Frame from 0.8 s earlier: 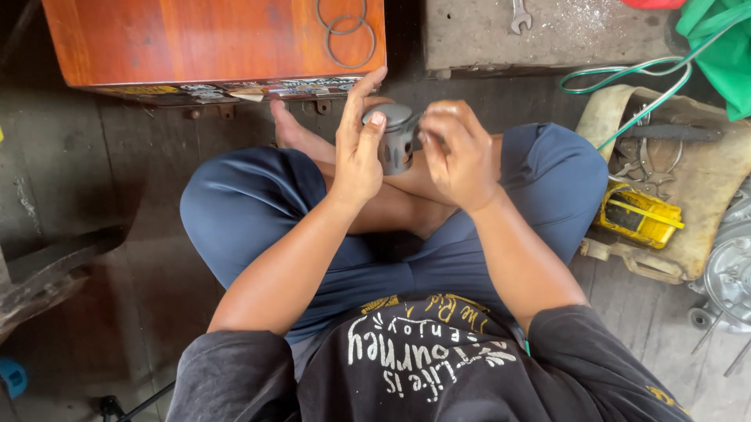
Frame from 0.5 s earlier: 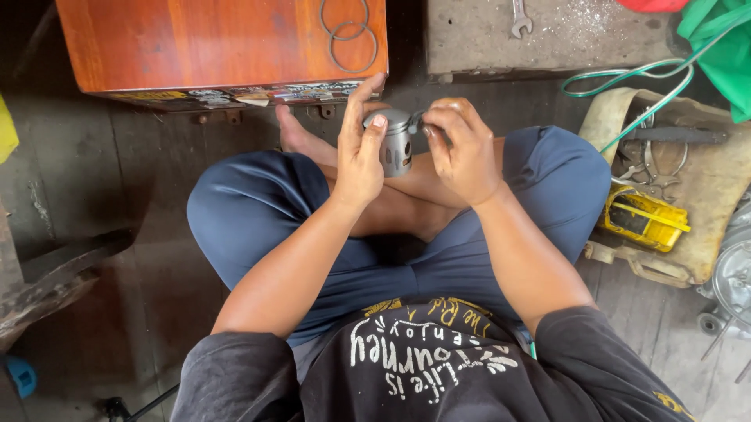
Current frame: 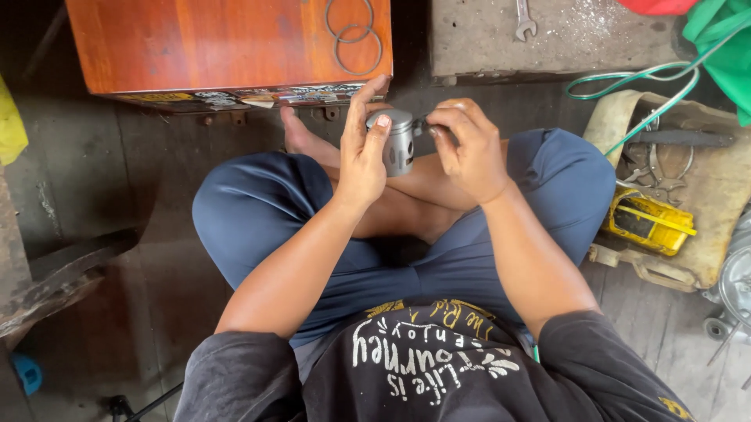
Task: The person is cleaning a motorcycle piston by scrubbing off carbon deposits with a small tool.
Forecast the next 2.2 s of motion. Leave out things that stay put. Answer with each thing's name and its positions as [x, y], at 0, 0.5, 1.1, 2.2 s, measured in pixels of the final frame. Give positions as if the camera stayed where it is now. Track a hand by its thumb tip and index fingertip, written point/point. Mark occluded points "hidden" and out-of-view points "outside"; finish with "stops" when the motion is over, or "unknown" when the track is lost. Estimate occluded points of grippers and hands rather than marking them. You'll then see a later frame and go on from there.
left hand: [387, 119]/[383, 81] [392, 139]/[377, 76] [394, 129]/[386, 75] [403, 129]/[394, 79]

